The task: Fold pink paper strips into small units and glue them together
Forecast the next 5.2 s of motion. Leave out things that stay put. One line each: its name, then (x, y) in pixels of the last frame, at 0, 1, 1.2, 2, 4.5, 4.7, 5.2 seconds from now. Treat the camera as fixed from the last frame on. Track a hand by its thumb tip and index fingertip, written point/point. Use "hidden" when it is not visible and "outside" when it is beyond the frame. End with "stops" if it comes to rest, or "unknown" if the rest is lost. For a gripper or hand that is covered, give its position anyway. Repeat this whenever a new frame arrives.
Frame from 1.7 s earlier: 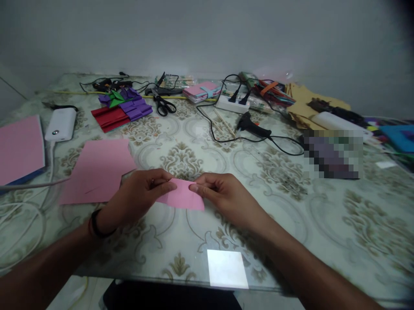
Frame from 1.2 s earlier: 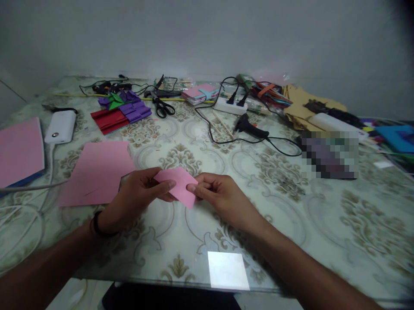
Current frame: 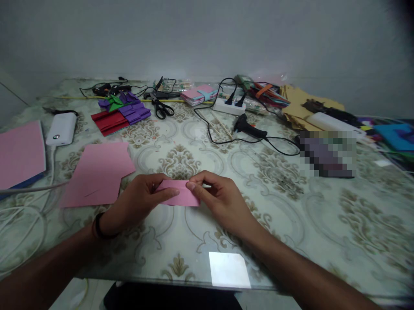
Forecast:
small folded pink paper: (180, 193) (169, 192) (175, 196) (174, 211) (174, 191) (174, 196) (173, 192)
left hand: (178, 189)/(159, 199) (173, 186)/(165, 193) (178, 191)/(167, 202) (181, 201)/(171, 212) (181, 196)/(178, 203) (181, 203)/(179, 210) (179, 190)/(176, 205)
right hand: (186, 183)/(186, 189) (185, 189)/(187, 192) (176, 200)/(183, 201) (179, 195)/(184, 207) (182, 196)/(187, 200) (182, 197)/(189, 200) (181, 196)/(187, 197)

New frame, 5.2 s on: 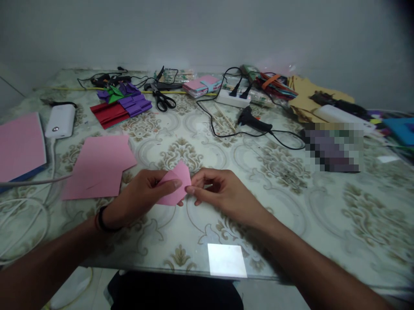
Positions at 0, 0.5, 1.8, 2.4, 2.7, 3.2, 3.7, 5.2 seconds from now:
small folded pink paper: (175, 184) (180, 197) (178, 202) (180, 200) (178, 205) (178, 210) (177, 195) (182, 186)
right hand: (184, 188)/(189, 189) (187, 183)/(187, 183) (195, 185)/(189, 186) (183, 189)/(186, 191) (183, 191)/(186, 196) (188, 195)/(193, 202) (192, 198)/(177, 191) (183, 192)/(188, 182)

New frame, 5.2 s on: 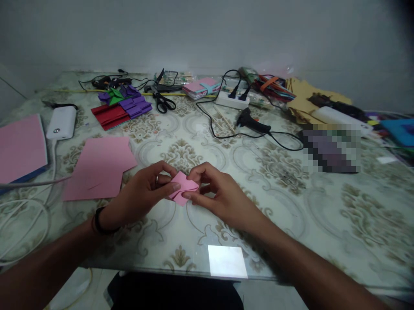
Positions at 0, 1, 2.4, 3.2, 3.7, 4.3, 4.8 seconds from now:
small folded pink paper: (182, 187) (180, 188) (177, 198) (189, 197) (188, 208) (180, 198) (177, 184)
left hand: (183, 185)/(176, 182) (178, 188)/(184, 179) (183, 191)/(180, 193) (182, 191)/(181, 200) (181, 200)/(180, 206) (181, 187)/(178, 195) (177, 185)/(176, 169)
right hand: (183, 193)/(188, 183) (185, 180)/(192, 193) (180, 195)/(191, 208) (188, 190)/(190, 197) (187, 204)/(194, 206) (190, 193)/(192, 196) (187, 186)/(186, 179)

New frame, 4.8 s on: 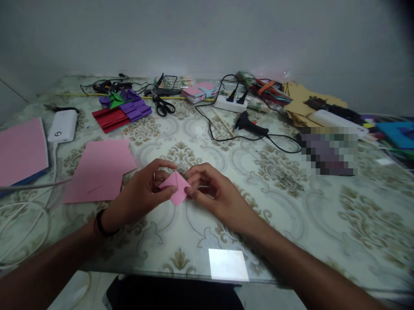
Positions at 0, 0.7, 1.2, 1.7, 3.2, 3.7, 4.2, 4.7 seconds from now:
small folded pink paper: (177, 187) (180, 186) (180, 184) (180, 186) (181, 190) (184, 190) stops
left hand: (177, 188)/(176, 171) (186, 206)/(186, 176) (181, 197)/(186, 175) (175, 201)/(189, 173) (178, 192)/(181, 176) (180, 189)/(174, 187) (179, 186)/(168, 190) (182, 190)/(172, 190)
right hand: (186, 189)/(186, 181) (187, 195)/(183, 182) (187, 191)/(183, 182) (187, 189)/(184, 185) (186, 190)/(183, 181) (184, 189)/(187, 187) (183, 187)/(195, 190) (184, 186)/(195, 192)

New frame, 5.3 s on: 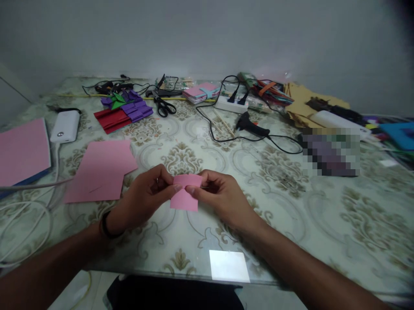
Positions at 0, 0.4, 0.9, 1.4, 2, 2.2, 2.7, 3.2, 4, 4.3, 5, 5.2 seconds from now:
left hand: (181, 186)/(166, 190) (180, 183)/(165, 188) (179, 180)/(176, 176) (178, 187)/(176, 194) (182, 189)/(183, 195) (180, 190)/(183, 195) (180, 190)/(180, 198) unknown
right hand: (182, 191)/(197, 193) (184, 188)/(195, 181) (189, 180)/(196, 168) (183, 188)/(187, 182) (183, 188)/(189, 190) (182, 189)/(186, 189) (180, 190)/(184, 194) (185, 183)/(192, 180) (187, 188)/(190, 183) (186, 189)/(189, 186) stops

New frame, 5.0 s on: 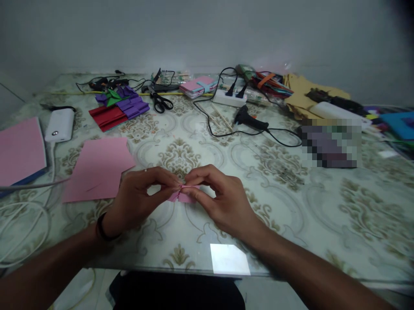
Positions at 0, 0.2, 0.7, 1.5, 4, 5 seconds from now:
small folded pink paper: (180, 193) (181, 193) (178, 192) (180, 184) (179, 187) (179, 192)
left hand: (178, 188)/(178, 190) (178, 188)/(178, 192) (180, 184)/(175, 181) (176, 182)/(171, 171) (180, 182)/(169, 196) (182, 188)/(173, 200)
right hand: (183, 186)/(185, 183) (181, 187)/(185, 183) (179, 184)/(187, 178) (182, 180)/(190, 181) (183, 178)/(188, 190) (183, 181)/(189, 183)

